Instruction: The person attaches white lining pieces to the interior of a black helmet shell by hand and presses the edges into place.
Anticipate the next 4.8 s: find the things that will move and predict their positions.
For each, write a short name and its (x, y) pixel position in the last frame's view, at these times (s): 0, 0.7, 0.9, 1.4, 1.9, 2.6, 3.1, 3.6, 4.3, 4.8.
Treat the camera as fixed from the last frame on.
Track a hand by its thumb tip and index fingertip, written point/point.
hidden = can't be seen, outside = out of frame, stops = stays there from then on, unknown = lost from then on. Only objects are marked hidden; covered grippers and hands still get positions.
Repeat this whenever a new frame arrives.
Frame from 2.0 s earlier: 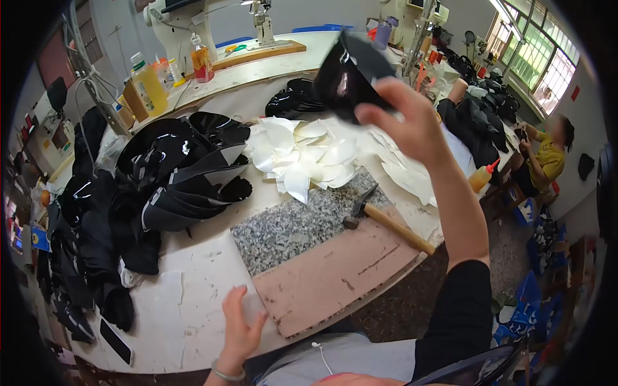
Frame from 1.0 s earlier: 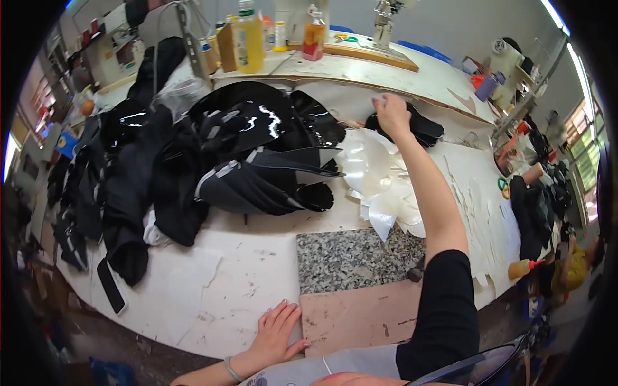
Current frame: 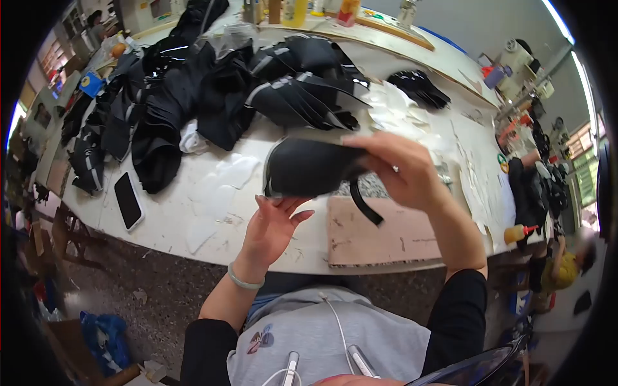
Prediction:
black shoe upper with grey lining and strap: (311, 168) (373, 210) stops
white half-moon lining piece: hidden hidden hidden hidden hidden (397, 134) (493, 128) (476, 153) (387, 135) (424, 222)
left hand: (259, 196)/(296, 181) (362, 200)/(351, 178) (340, 214)/(336, 192) (316, 218)/(317, 203) (363, 171)/(367, 155) (391, 132)/(388, 128) (386, 131)/(383, 130) (458, 188)/(477, 172) (372, 122)/(370, 117) (425, 191)/(426, 178)
right hand: (367, 164)/(351, 144) (428, 207)/(435, 192) (464, 289)/(447, 277) unknown

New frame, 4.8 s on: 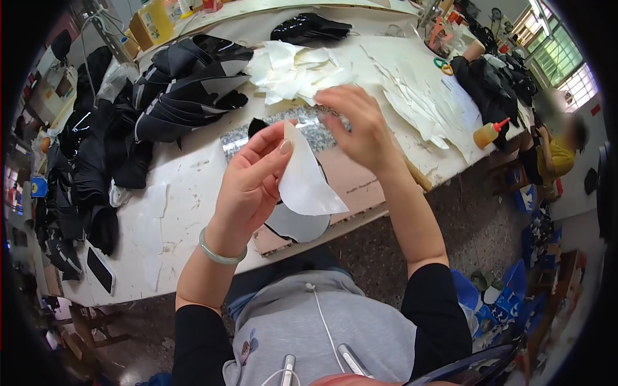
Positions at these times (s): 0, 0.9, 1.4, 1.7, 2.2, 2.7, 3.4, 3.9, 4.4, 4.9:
black shoe upper with grey lining and strap: (290, 220) (290, 220) (290, 220) (280, 178) (278, 170) (278, 170) (277, 168) (278, 169) (283, 172) (290, 186)
white half-moon lining piece: (305, 179) (292, 174) (285, 166) (279, 150) (321, 236) (293, 212) (292, 206) (293, 205) (289, 205) hidden
left hand: (280, 143)/(287, 125) (275, 186)/(287, 175) (276, 170)/(273, 161) (286, 214)/(289, 206) (285, 235)/(296, 229) (270, 207)/(268, 200) (270, 201)/(267, 197) (266, 205)/(260, 193) (248, 144)/(235, 128) (301, 153)/(322, 152)
right hand: (334, 123)/(323, 102) (348, 86)/(360, 78) (289, 176)/(287, 164) (305, 135)/(298, 138) (347, 210)/(337, 204) (317, 199)/(316, 189) (312, 194)/(314, 182) (311, 191)/(324, 176) (347, 208)/(345, 201) (439, 171)/(439, 168)

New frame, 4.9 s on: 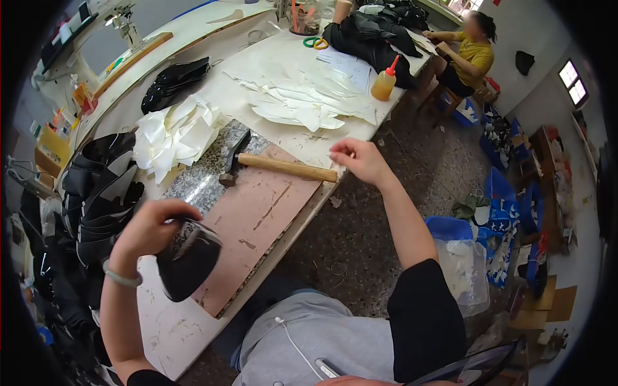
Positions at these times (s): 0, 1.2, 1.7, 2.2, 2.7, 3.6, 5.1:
black shoe upper with grey lining and strap: (188, 259) (223, 245) (223, 245) (223, 245) (223, 245) (186, 243) (176, 240)
long white lining piece: hidden (331, 79) (326, 79) (321, 65) (318, 26) (268, 211) (226, 248)
left hand: (179, 229)/(196, 217) (295, 137)/(292, 111) (293, 139)/(292, 111) (294, 140)/(298, 110) (292, 134)/(292, 111) (236, 249)/(221, 264) (204, 268)/(209, 257)
right hand: (334, 157)/(334, 153) (361, 96)/(359, 94) (356, 95)/(352, 92) (355, 69)/(356, 70) (351, 12)/(345, 15) (275, 206)/(267, 205) (225, 256)/(222, 241)

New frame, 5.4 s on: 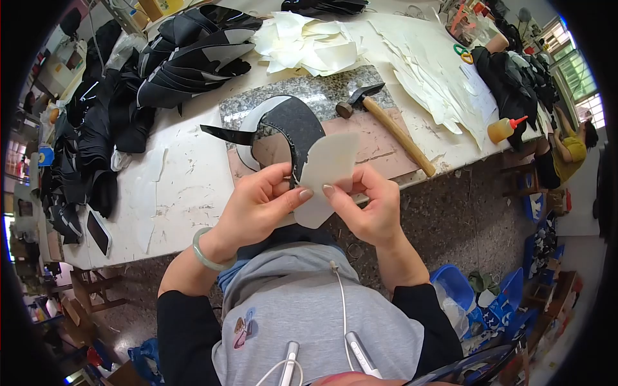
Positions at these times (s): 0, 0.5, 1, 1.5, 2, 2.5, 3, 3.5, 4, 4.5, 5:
black shoe upper with grey lining and strap: (285, 138) (285, 145) (273, 118) (269, 103) (242, 107) (221, 112) (257, 120) (247, 121) (277, 125) (273, 114) (228, 107)
long white lining piece: (323, 179) (311, 198) (300, 164) (306, 124) (274, 131) (244, 149) (272, 162) (263, 159) (276, 171) (272, 153) (240, 138)
left hand: (308, 188)/(313, 171) (298, 211)/(306, 196) (287, 172)/(294, 152) (286, 118)/(292, 119) (266, 140)/(267, 129) (249, 158)/(242, 133) (273, 176)/(272, 158) (263, 166)/(263, 145) (267, 169)/(275, 172) (272, 162)/(273, 155) (238, 144)/(242, 131)
right hand: (330, 189)/(335, 181) (319, 184)/(329, 173) (314, 144)/(334, 122) (308, 141)/(326, 158) (285, 157)/(310, 167) (260, 176)/(285, 180) (273, 159)/(289, 137) (281, 145)/(279, 131) (278, 153)/(272, 143) (272, 148)/(269, 134) (260, 153)/(271, 151)

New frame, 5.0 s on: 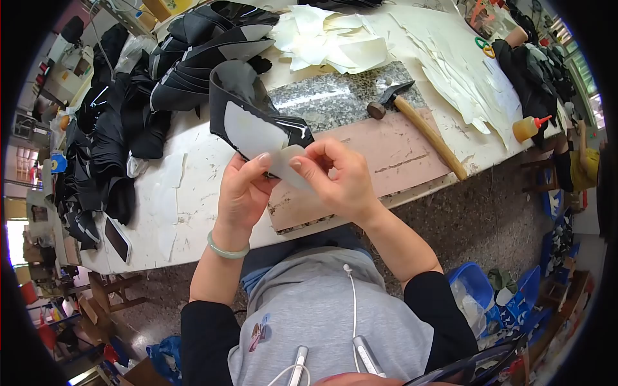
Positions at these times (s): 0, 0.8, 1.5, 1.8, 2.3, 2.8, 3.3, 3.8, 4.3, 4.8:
black shoe upper with grey lining and strap: (253, 111) (258, 132) (275, 125) (269, 128) (276, 110) (296, 132) (308, 175) (313, 132) (321, 134) (311, 133)
long white lining piece: (270, 147) (278, 160) (247, 174) (241, 186) hidden hidden hidden hidden hidden hidden
wooden-handled hammer: (422, 128) (422, 128) (422, 128) (422, 128) (422, 128) (422, 128) (422, 128) (422, 128) (405, 110) (369, 169)
left hand: (268, 153)/(272, 138) (275, 166)/(278, 155) (277, 163)/(274, 152) (283, 166)/(288, 160) (263, 145)/(256, 96) (290, 190)/(250, 108) (271, 194)/(270, 184) (291, 181)/(292, 167) (295, 179)/(302, 172) (294, 181)/(295, 176)
right hand: (294, 163)/(306, 161) (302, 147)/(314, 143) (294, 157)/(282, 140) (288, 145)/(269, 128) (295, 135)/(284, 94) (347, 112)/(321, 71) (368, 197)/(346, 182) (334, 192)/(331, 181) (394, 110)/(401, 95) (340, 170)/(336, 154)

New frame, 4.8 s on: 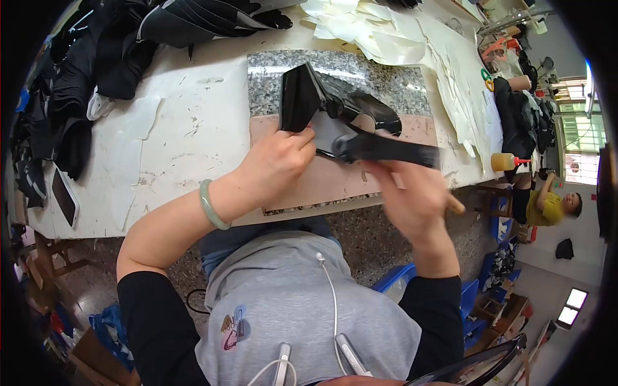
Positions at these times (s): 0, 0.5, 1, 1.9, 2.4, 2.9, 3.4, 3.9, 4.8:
black shoe upper with grey lining and strap: (333, 111) (320, 108) (318, 107) (315, 98) (307, 101) (306, 103) (305, 98) (298, 92) (315, 96)
white half-moon lining piece: (326, 137) (315, 131) (309, 129) (304, 124) (293, 117) (292, 120) (293, 116) (279, 113) (304, 124)
wooden-handled hammer: (401, 169) (364, 161) (355, 158) (345, 159) (344, 142) (325, 149) (313, 141) (303, 135) (440, 107)
left hand: (299, 158)/(302, 153) (300, 153)/(301, 148) (293, 147)/(295, 142) (280, 144)/(283, 135) (282, 136)/(283, 131) (270, 137)/(279, 128) (263, 135)/(280, 120) (249, 131)/(266, 78) (301, 153)/(299, 125)
right hand: (375, 163)/(382, 147) (339, 160)/(338, 146) (334, 157)/(334, 149) (326, 164)/(325, 150) (327, 148)/(327, 133) (321, 163)/(322, 140) (318, 155)/(312, 124) (308, 152)/(304, 120) (433, 111)/(442, 101)

